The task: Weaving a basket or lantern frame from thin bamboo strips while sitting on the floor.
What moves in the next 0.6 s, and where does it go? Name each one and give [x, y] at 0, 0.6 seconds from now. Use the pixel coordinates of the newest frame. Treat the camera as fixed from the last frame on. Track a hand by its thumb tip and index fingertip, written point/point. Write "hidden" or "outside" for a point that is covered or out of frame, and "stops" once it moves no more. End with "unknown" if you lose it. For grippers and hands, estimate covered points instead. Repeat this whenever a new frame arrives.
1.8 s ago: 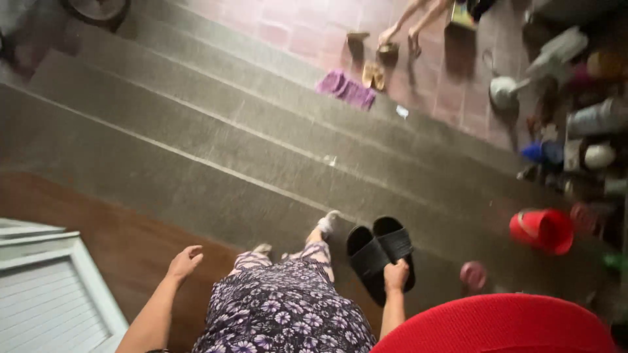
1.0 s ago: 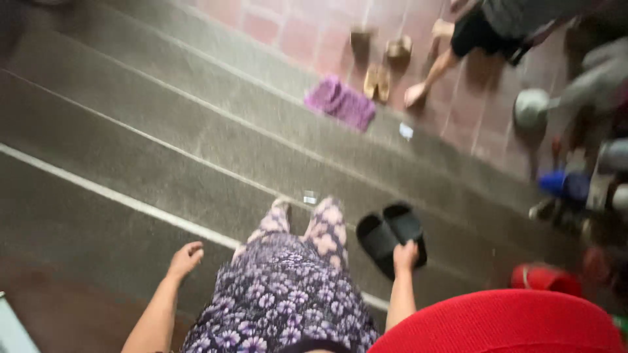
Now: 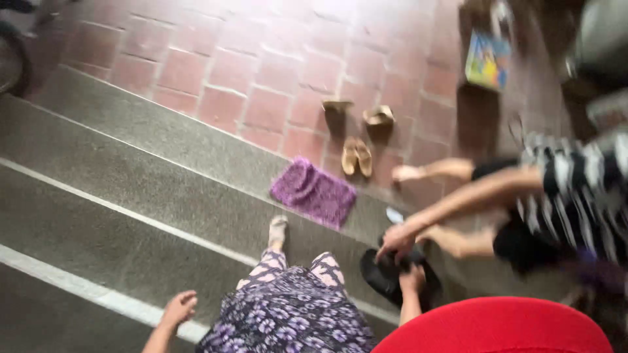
pair of black slippers: [397, 273] [409, 175]
left hand: [202, 295]/[203, 286] [208, 307]/[205, 300]
right hand: [394, 229]/[402, 220] [377, 223]/[377, 219]

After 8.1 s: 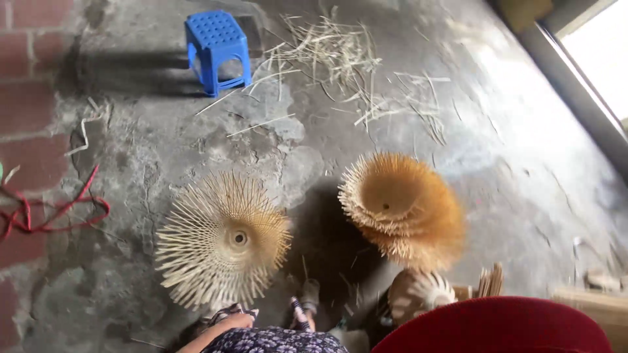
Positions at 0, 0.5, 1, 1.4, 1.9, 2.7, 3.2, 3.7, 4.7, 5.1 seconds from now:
partly woven pale bamboo basket: [228, 240] [228, 240] [218, 287] [218, 277] [229, 269] [295, 322] [300, 325] [293, 319] [286, 334] [294, 332]

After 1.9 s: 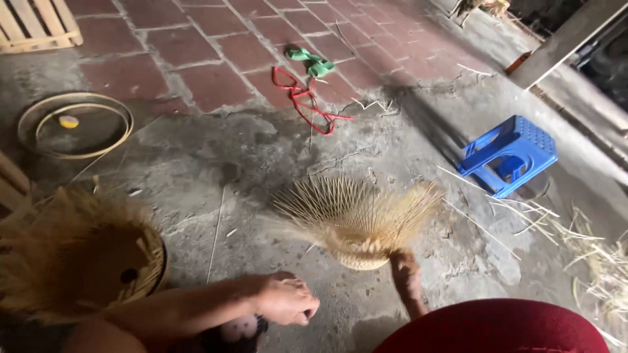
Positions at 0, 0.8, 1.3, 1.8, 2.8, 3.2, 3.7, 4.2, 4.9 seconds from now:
partly woven pale bamboo basket: [358, 224] [369, 335] [378, 342] [375, 326] [366, 309] [380, 319] stops
left hand: [303, 321]/[302, 314] [369, 304]/[370, 262] [381, 332]/[391, 289] outside/[445, 335] [382, 342]/[381, 332] [379, 332]/[379, 317] [385, 350]/[390, 330] outside/[394, 342] outside
right hand: [393, 252]/[393, 253] outside outside outside outside outside outside outside outside

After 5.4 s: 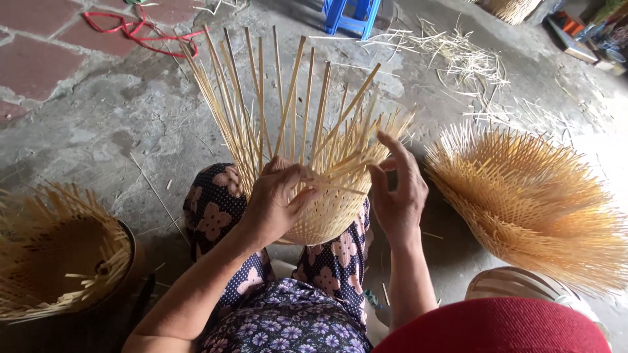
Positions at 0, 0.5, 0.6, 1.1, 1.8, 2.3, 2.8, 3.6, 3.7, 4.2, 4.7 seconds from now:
partly woven pale bamboo basket: [309, 175] [305, 175] [303, 175] [298, 181] [298, 180] stops
right hand: [371, 163]/[389, 137] [361, 153]/[384, 117] [359, 156]/[372, 142] [335, 158]/[343, 150] [333, 169]/[337, 160] [338, 171]/[343, 163] [347, 150]/[352, 133] [333, 153]/[345, 144] [334, 155]/[341, 149] [327, 160]/[346, 144] [324, 155]/[331, 144]

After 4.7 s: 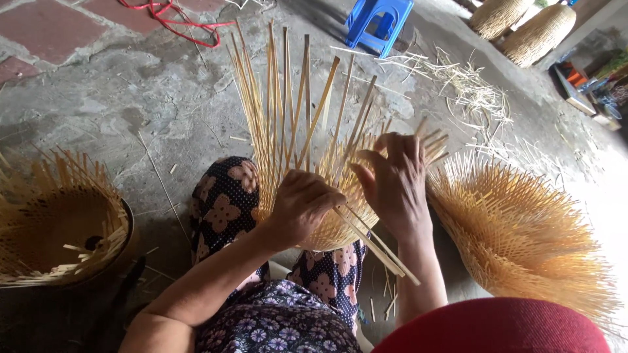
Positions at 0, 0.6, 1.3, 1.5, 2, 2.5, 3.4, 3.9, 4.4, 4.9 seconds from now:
partly woven pale bamboo basket: [322, 182] [323, 185] [324, 172] [331, 178] [336, 183] [330, 186] [328, 189] [326, 186] stops
left hand: [340, 198]/[339, 201] [339, 196]/[332, 187] [345, 181]/[344, 167] [342, 181]/[344, 161] [347, 191]/[339, 178] [347, 192]/[342, 183] [340, 191]/[332, 184] [343, 193]/[340, 178] [345, 195]/[343, 178] [339, 191]/[337, 182]
right hand: [353, 166]/[362, 157] [367, 172]/[372, 167] [409, 154]/[409, 157] [396, 162]/[396, 162] [378, 162]/[388, 149] [365, 165]/[372, 166] [370, 172]/[378, 167] [384, 159]/[391, 147] [380, 159]/[401, 139] [364, 165]/[375, 160]

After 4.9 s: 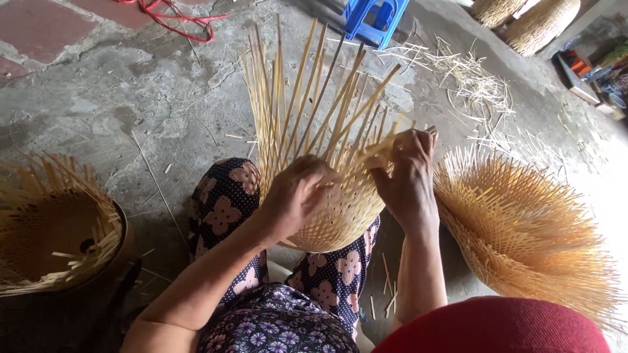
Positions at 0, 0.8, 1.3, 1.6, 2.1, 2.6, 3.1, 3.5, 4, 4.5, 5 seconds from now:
partly woven pale bamboo basket: [322, 180] [323, 183] [324, 182] [318, 182] [317, 189] [325, 200] [347, 176] [319, 195] [300, 186] [298, 192] [309, 196]
left hand: [334, 188]/[332, 179] [336, 188]/[326, 183] [323, 178]/[320, 163] [322, 168]/[315, 154] [289, 180]/[283, 171] [319, 199]/[315, 191] [341, 191]/[332, 183] [326, 213]/[327, 181] [341, 207]/[338, 200] [317, 209]/[328, 205] [311, 203]/[325, 203]
right hand: [360, 161]/[370, 155] [357, 183]/[370, 169] [382, 153]/[383, 158] [413, 159]/[421, 151] [378, 162]/[372, 168] [401, 155]/[385, 156] [436, 167]/[427, 161] [382, 159]/[374, 156] [381, 169]/[390, 162] [338, 170]/[341, 158] [359, 169]/[362, 160]

